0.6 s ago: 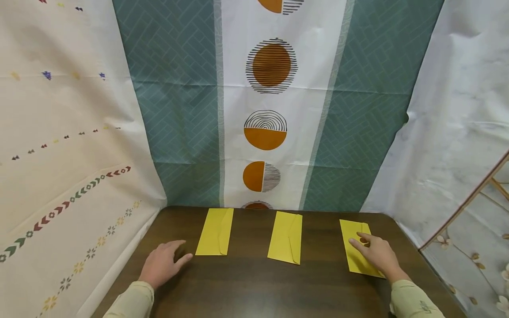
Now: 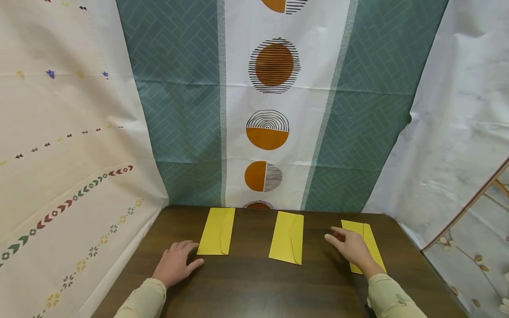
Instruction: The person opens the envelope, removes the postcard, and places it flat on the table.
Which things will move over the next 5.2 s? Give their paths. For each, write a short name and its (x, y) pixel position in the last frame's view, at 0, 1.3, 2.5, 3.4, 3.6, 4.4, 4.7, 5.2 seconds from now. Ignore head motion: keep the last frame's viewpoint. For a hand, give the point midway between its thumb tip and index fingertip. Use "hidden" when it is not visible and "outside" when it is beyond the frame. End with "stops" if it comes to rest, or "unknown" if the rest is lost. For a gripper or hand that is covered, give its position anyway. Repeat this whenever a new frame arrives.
left hand: (197, 254) (211, 258) stops
right hand: (327, 234) (250, 241) (226, 243) (231, 239) (229, 244) (225, 255) stops

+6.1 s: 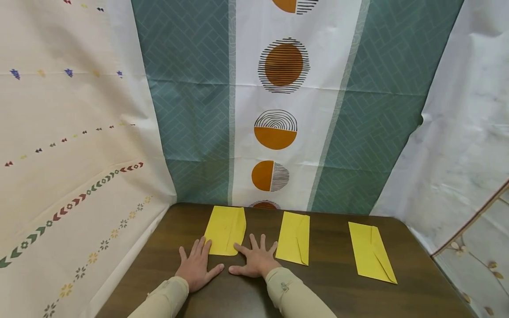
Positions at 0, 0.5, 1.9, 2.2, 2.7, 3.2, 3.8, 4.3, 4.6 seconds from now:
left hand: (214, 253) (216, 244) stops
right hand: (229, 257) (229, 257) (232, 255) (234, 250) (229, 242) (231, 237) (228, 235) stops

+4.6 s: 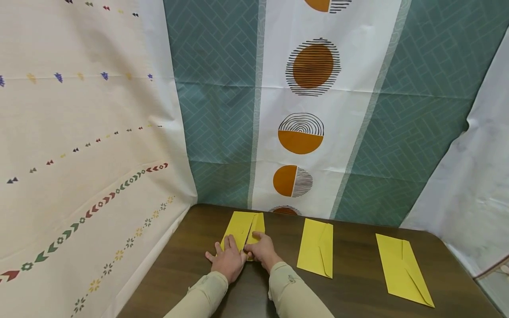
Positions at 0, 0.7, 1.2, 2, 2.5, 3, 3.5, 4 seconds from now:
left hand: (235, 245) (239, 250) (242, 252) stops

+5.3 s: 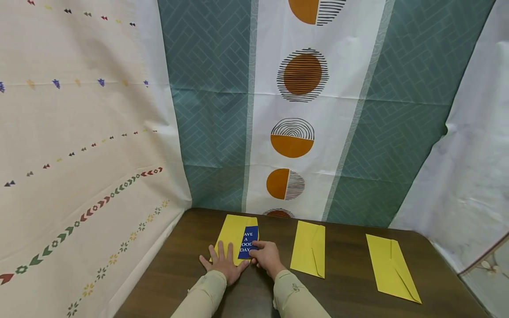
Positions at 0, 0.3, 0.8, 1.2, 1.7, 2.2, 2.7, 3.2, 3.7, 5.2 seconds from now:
blue "Have a good day" postcard: (247, 242) (247, 242) (249, 243) (249, 242) (251, 242) (253, 241) (256, 241) (258, 241) (264, 240) (271, 241)
right hand: (248, 248) (249, 248) (249, 248) (250, 248) (251, 248) (254, 248) (256, 247) (259, 248) (264, 247) (272, 247)

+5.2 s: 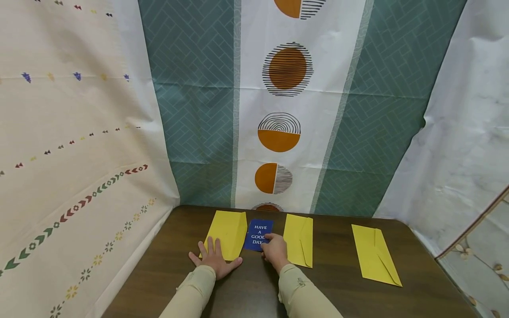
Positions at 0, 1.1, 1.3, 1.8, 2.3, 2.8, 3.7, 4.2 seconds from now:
yellow envelope: (298, 240) (298, 240) (298, 240) (298, 240) (298, 240) (298, 240) (296, 239) (286, 238)
left hand: (226, 251) (226, 250) (225, 251) (220, 244) (232, 229) (270, 247) (286, 254) (286, 258)
right hand: (261, 241) (251, 244) (257, 239) (317, 235) (351, 229) (332, 231) (303, 241) (291, 242)

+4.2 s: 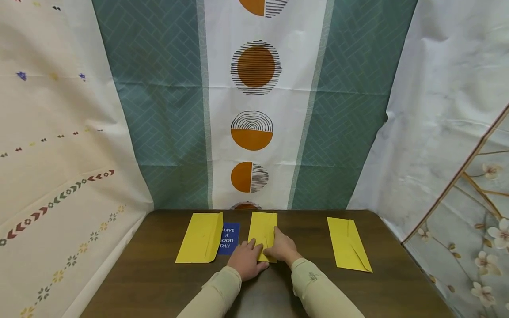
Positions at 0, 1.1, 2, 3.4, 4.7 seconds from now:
right hand: (268, 240) (283, 244) (284, 245) unknown

